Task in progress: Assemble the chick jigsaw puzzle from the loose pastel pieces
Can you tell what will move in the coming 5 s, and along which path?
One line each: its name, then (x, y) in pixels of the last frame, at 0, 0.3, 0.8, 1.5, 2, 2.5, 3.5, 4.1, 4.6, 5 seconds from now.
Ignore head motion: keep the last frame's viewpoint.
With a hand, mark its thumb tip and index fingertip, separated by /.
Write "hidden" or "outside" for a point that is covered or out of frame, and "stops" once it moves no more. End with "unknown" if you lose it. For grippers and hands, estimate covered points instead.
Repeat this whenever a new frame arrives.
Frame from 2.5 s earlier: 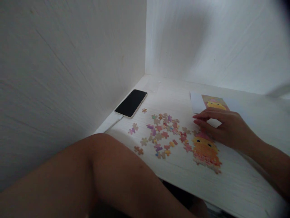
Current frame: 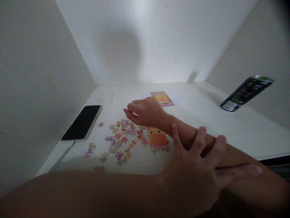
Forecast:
left hand: (226, 182)/(263, 172) (228, 186)/(263, 178) (227, 184)/(259, 177) (227, 185)/(262, 181) (226, 186)/(262, 180) (230, 185)/(264, 183) (224, 180)/(262, 180) (219, 178)/(255, 174) (223, 178)/(258, 178) (221, 176)/(257, 178)

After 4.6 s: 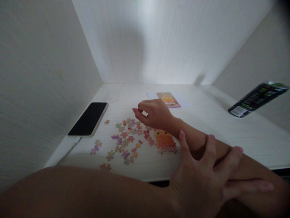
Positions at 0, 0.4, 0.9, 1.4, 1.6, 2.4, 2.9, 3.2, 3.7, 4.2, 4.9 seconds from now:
left hand: (236, 185)/(276, 188) (233, 183)/(274, 188) (231, 183)/(273, 185) (231, 182)/(272, 184) (231, 182)/(275, 183) (235, 184)/(277, 189) (240, 188)/(279, 190) (238, 187)/(276, 190) (236, 183)/(277, 186) (232, 175)/(280, 186) (229, 180)/(270, 179)
right hand: (134, 110)/(142, 116) (134, 110)/(142, 116) (135, 106)/(144, 115) (136, 104)/(143, 113) (136, 104)/(143, 113) (132, 113)/(141, 118) (131, 116)/(140, 119) (131, 117)/(140, 119) (131, 117)/(139, 119) (133, 116)/(141, 118) (137, 109)/(143, 113)

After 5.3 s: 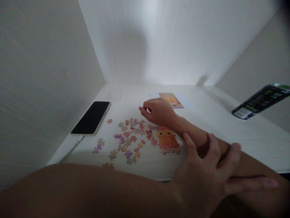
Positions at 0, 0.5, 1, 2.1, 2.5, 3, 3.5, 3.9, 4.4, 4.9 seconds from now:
right hand: (141, 108)/(147, 114) (140, 109)/(146, 115) (140, 110)/(146, 115) (140, 111)/(144, 115) (139, 112)/(145, 116) (140, 112)/(145, 116) (139, 113)/(145, 117) stops

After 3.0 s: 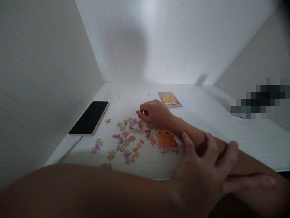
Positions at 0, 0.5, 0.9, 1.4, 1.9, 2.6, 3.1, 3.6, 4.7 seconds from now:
left hand: (229, 178)/(277, 182) (227, 179)/(277, 182) (229, 179)/(278, 183) (229, 181)/(278, 183) (229, 180)/(279, 184) (231, 183)/(277, 184) stops
right hand: (138, 112)/(144, 116) (138, 112)/(143, 116) (138, 113)/(143, 117) (138, 113)/(143, 118) (137, 114)/(143, 119) (137, 116)/(142, 119) (137, 116)/(142, 120) (137, 117)/(141, 120) (136, 119)/(140, 121)

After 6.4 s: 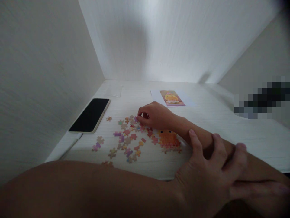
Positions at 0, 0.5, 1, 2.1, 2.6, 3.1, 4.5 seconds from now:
left hand: (238, 185)/(287, 193) (237, 185)/outside (236, 185)/outside (235, 183)/outside (235, 185)/(287, 192) (236, 186)/outside (237, 185)/outside

